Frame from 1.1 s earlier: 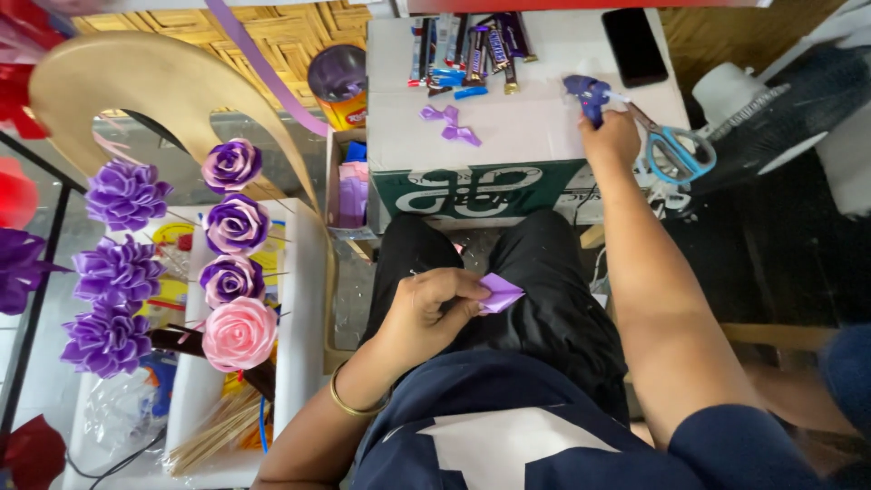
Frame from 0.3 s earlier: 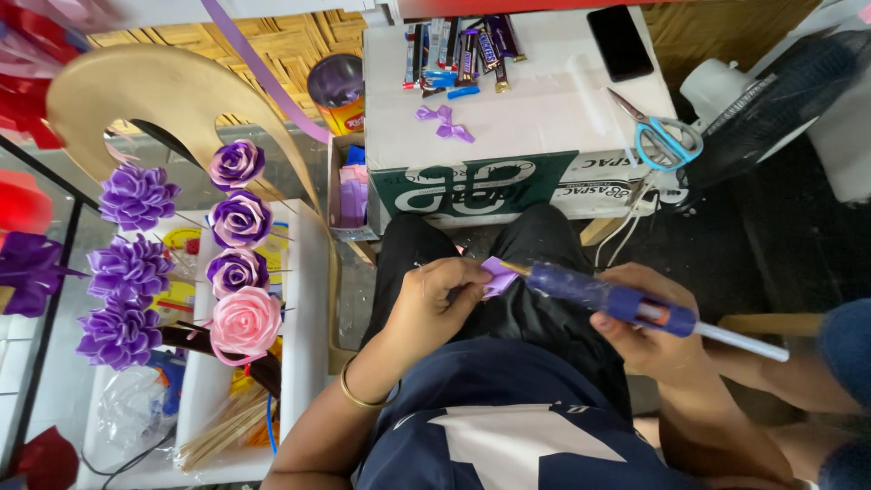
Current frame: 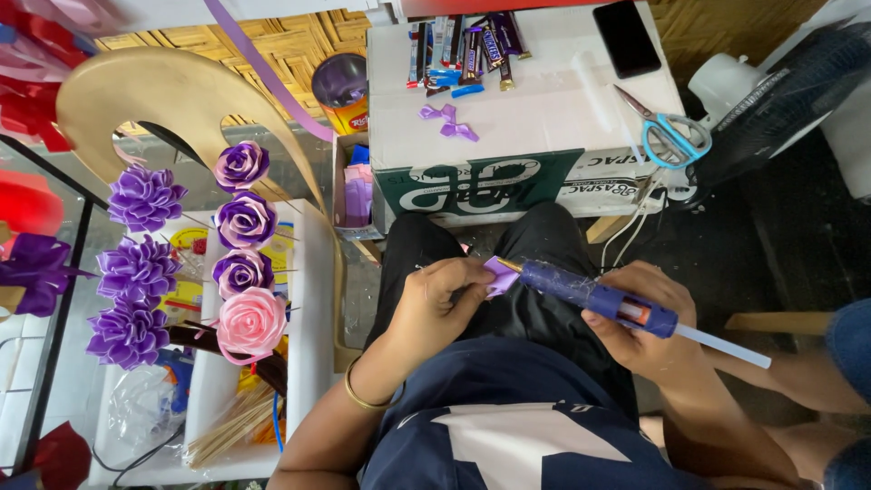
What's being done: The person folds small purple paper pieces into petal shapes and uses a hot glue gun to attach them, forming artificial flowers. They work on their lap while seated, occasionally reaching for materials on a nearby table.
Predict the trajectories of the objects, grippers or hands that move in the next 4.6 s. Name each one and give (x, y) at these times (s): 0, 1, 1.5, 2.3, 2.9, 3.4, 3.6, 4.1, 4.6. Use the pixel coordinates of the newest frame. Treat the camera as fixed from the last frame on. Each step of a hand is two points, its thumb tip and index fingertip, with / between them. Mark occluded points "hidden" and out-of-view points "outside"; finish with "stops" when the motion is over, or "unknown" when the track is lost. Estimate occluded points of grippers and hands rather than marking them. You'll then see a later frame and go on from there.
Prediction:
blue hot glue gun: (606, 299) (600, 299) (602, 297) (588, 96) (584, 111) stops
small purple ribbon petal piece: (501, 276) (492, 270) (486, 268) (466, 268) (487, 284) (499, 314) (501, 318) (499, 312) (512, 295)
left hand: (490, 284)/(494, 279) (482, 282)/(486, 275) (476, 279)/(480, 273) (465, 274)/(440, 246) (493, 288)/(478, 259) (500, 292)/(503, 289) (500, 294)/(503, 293) (495, 294)/(501, 298) (419, 264)/(456, 262)
right hand: (583, 306)/(599, 289) (583, 300)/(604, 296) (583, 299)/(604, 293) (578, 112)/(590, 120) (499, 277)/(497, 270) (503, 293)/(499, 297) (506, 295)/(503, 300) (519, 305)/(508, 290) (528, 289)/(524, 278)

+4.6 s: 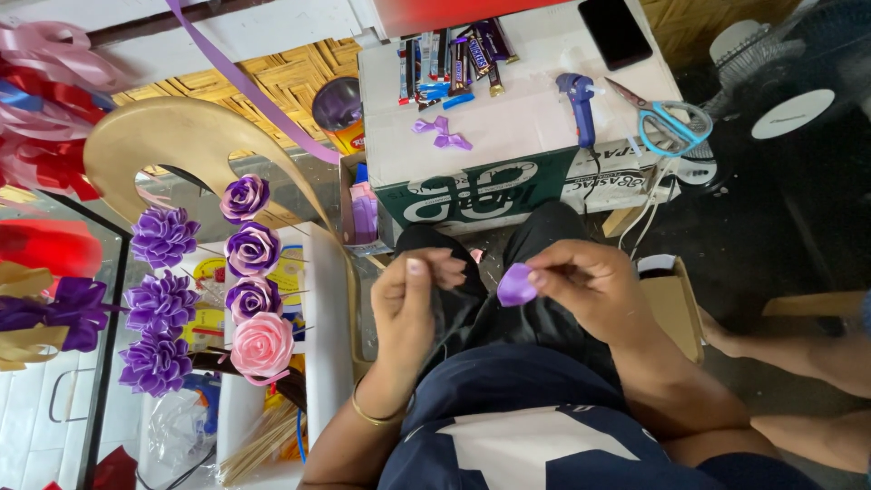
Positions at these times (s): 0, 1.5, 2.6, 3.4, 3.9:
blue hot glue gun: (580, 99) (628, 195) (589, 286) (640, 162) (580, 105)
small purple ribbon petal piece: (516, 284) (472, 251) (477, 261) (460, 257) (475, 266)
left hand: (420, 260)/(457, 257) (460, 250)/(476, 250) (469, 262)/(484, 260) (447, 257)/(463, 261) (467, 265)/(475, 266)
right hand: (530, 277)/(526, 266) (594, 206)/(599, 215) (572, 297)/(590, 283) (625, 181)/(620, 184) (578, 119)/(595, 121)

